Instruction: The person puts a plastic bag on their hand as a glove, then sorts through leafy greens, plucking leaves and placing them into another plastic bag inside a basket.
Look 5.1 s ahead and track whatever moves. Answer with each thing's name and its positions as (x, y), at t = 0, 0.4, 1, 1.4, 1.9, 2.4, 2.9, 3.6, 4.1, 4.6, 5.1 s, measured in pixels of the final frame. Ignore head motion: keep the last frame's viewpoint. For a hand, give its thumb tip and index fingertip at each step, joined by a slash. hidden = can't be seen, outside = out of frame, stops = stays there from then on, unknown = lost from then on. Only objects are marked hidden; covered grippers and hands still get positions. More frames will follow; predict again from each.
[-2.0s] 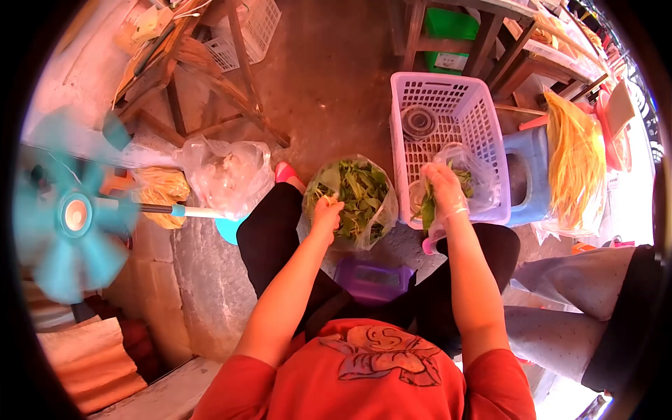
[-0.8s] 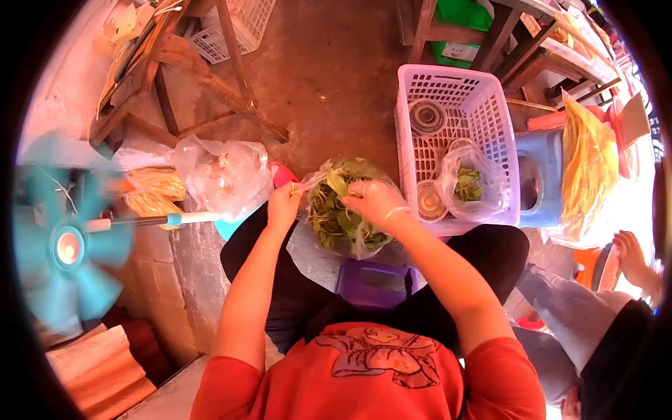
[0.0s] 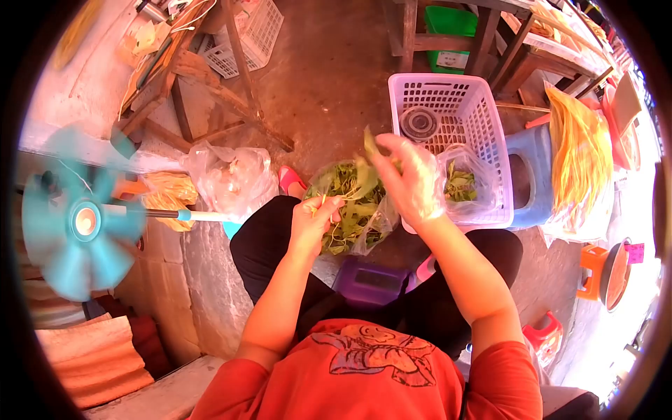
handful of green leaves: (373, 152) (385, 169) (343, 216) (345, 213) (393, 169) (389, 198) (365, 212) (361, 212) (363, 220) (366, 183) (449, 141)
bunch of thin green stems: (328, 201) (320, 205) (316, 198) (315, 193) (322, 202) (324, 197) (303, 198) (324, 191) (316, 193) (264, 182) hidden
left hand: (336, 198)/(341, 203) (332, 200)/(338, 209) (321, 192)/(330, 203) (315, 185)/(324, 194) (337, 199)/(332, 201) (340, 199)/(335, 198) (318, 203)/(312, 191) (338, 193)/(335, 199) (330, 194)/(329, 199) (260, 171)/(258, 177) (222, 163)/(223, 163)
right hand: (376, 163)/(380, 150) (360, 204)/(359, 201) (351, 190)/(352, 191) (348, 189)/(343, 192) (398, 140)/(400, 153) (376, 173)/(377, 176) (347, 193)/(350, 195) (357, 188)/(358, 187) (348, 193)/(351, 195) (365, 155)/(362, 162) (462, 109)/(457, 112)

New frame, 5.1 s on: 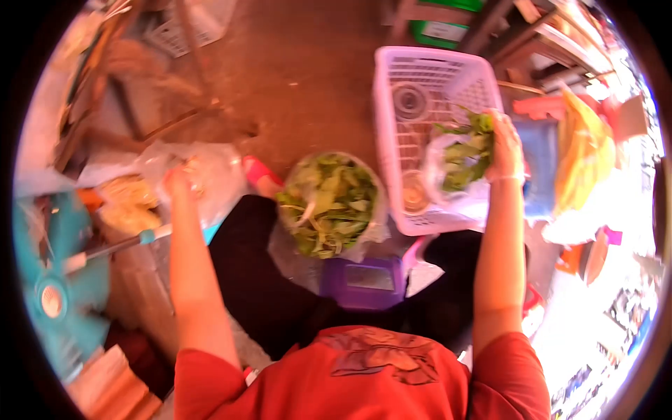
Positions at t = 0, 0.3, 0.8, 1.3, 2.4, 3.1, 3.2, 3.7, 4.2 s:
handful of green leaves: (470, 149) (469, 172) hidden hidden hidden hidden hidden hidden hidden
leafy green sprig: hidden hidden hidden hidden (354, 262) (361, 274) (351, 273) (347, 255) (177, 182)
handful of green leaves: hidden hidden hidden hidden hidden hidden (385, 289) (380, 264) (410, 189)
left hand: (180, 166)/(181, 164) (207, 162)/(203, 159) (183, 172)/(177, 168) (328, 234)/(321, 241) (353, 282)/(352, 288) (347, 291)/(351, 301) (337, 289)/(344, 300) (337, 272)/(341, 279) (181, 190)/(183, 191)
right hand: (492, 115)/(483, 115) (483, 151)/(484, 148) (479, 163)/(487, 149) (488, 149)/(491, 155) (385, 227)/(381, 225) (384, 252)/(372, 241) (379, 259)/(365, 247) (372, 238)/(371, 235) (425, 153)/(415, 159)

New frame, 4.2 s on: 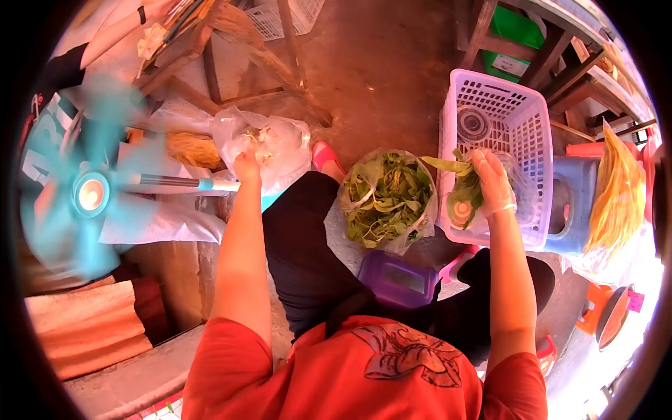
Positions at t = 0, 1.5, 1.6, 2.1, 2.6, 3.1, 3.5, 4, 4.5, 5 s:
handful of green leaves: (462, 184) (452, 234) (458, 243) (450, 243) (431, 258) (411, 231) (460, 174) (536, 189) hidden hidden
leafy green sprig: hidden (432, 206) (434, 204) (421, 199) (405, 198) (385, 189) (276, 141) hidden hidden hidden
left hand: (253, 149)/(254, 151) (422, 231)/(425, 228) (423, 230)/(426, 227) (419, 221)/(421, 216) (407, 197)/(412, 195) (389, 188)/(396, 189) (278, 139)/(284, 143) (310, 134)/(306, 129) (406, 227)/(398, 210) (429, 256)/(430, 237)
right hand: (478, 155)/(470, 159) (449, 194)/(442, 198) (447, 203)/(437, 202) (442, 202)/(435, 203) (424, 224)/(422, 225) (417, 196)/(410, 201) (483, 145)/(474, 148) (556, 177)/(552, 179) (527, 175)/(530, 177) (445, 179)/(442, 173)

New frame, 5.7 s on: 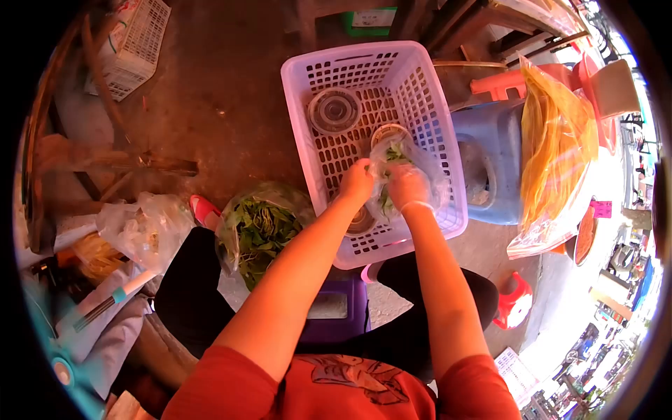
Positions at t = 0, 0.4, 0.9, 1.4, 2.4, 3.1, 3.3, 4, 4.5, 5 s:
small clear plastic bag of leaves: (407, 173) (390, 181) (391, 183) stops
leafy green sprig: hidden hidden hidden hidden (234, 310) (235, 319) (239, 313) (227, 314) (216, 280) hidden
handful of green leaves: hidden hidden hidden hidden hidden hidden hidden hidden (304, 279) (286, 266)
left hand: (370, 174)/(365, 162) (347, 171)/(346, 163) (305, 296)/(294, 276) (275, 277)/(264, 264) (234, 301)/(232, 292) (221, 314)/(222, 309) (222, 314)/(223, 308) (226, 309)/(227, 310) (214, 290)/(216, 289) (257, 260)/(258, 262)
right hand: (394, 182)/(393, 173) (401, 189)/(404, 176) (405, 194)/(402, 182) (300, 316)/(298, 301) (257, 328)/(247, 317) (251, 321)/(242, 294) (259, 316)/(250, 288) (252, 316)/(251, 313) (294, 251)/(290, 248) (274, 239)/(275, 238)

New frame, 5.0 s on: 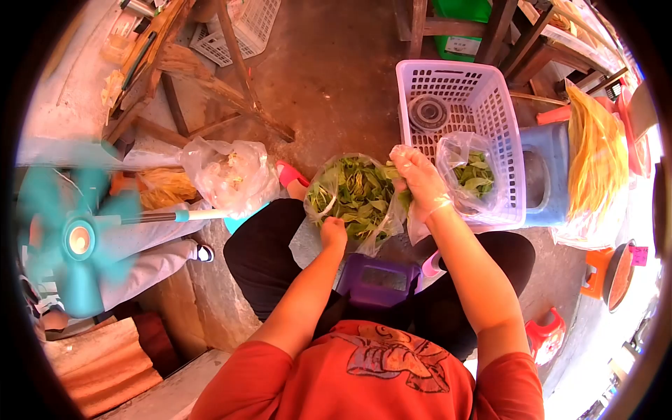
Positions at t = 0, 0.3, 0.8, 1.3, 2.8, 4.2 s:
handful of green leaves: (398, 181) (404, 225) (368, 257) (364, 254) (409, 173) (418, 163)
leafy green sprig: hidden (344, 216) (336, 228) (332, 225) hidden hidden
left hand: (338, 218)/(337, 222) (338, 221)/(339, 223) (331, 221)/(339, 231) (310, 206)/(323, 216) (357, 232)/(356, 224) (358, 209)/(350, 213)
right hand: (397, 154)/(395, 158) (378, 192)/(374, 186) (352, 215)/(351, 214) (345, 221)/(345, 224) (426, 153)/(423, 152) (423, 139)/(419, 140)

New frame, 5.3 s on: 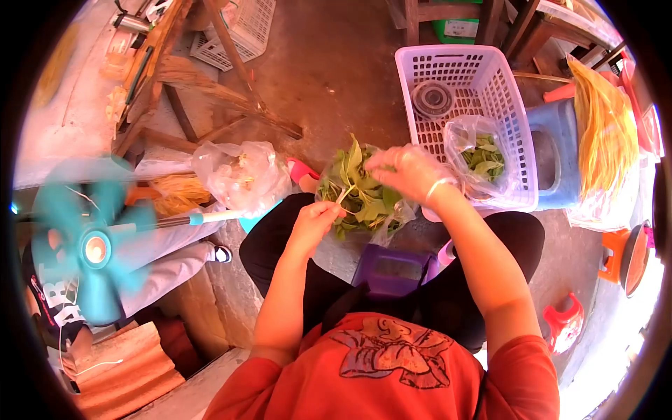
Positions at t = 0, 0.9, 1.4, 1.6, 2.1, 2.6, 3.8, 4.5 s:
handful of green leaves: (391, 195) (398, 185) (392, 253) (406, 243) (486, 156) hidden hidden hidden
leafy green sprig: (346, 191) (346, 203) (380, 193) (395, 195) (353, 187) (302, 185) hidden hidden
left hand: (338, 208)/(342, 215) (336, 220)/(342, 226) (370, 207)/(370, 210) (383, 211)/(384, 211) (344, 201)/(352, 208) (302, 190)/(309, 192) (381, 205)/(383, 205) (362, 195)/(367, 190)
right hand: (381, 175)/(373, 161) (399, 161)/(402, 161) (383, 222)/(381, 214) (403, 202)/(396, 198) (500, 145)/(506, 146) (503, 107)/(505, 103) (433, 143)/(431, 136) (375, 199)/(374, 184)

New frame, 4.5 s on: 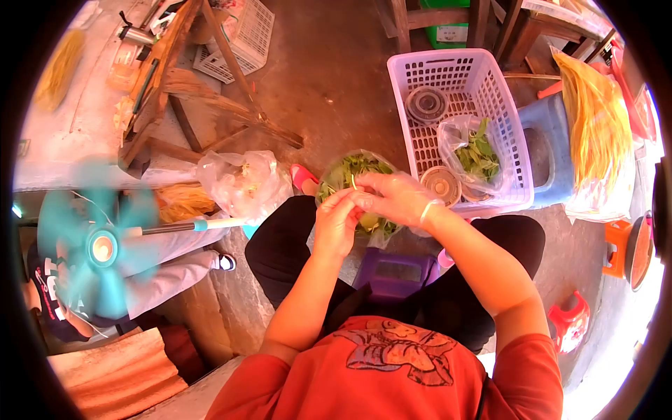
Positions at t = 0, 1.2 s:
leafy green sprig: (359, 202) (426, 171)
left hand: (354, 194)/(358, 189) (372, 224)/(374, 223)
right hand: (365, 196)/(365, 183) (427, 135)/(420, 147)

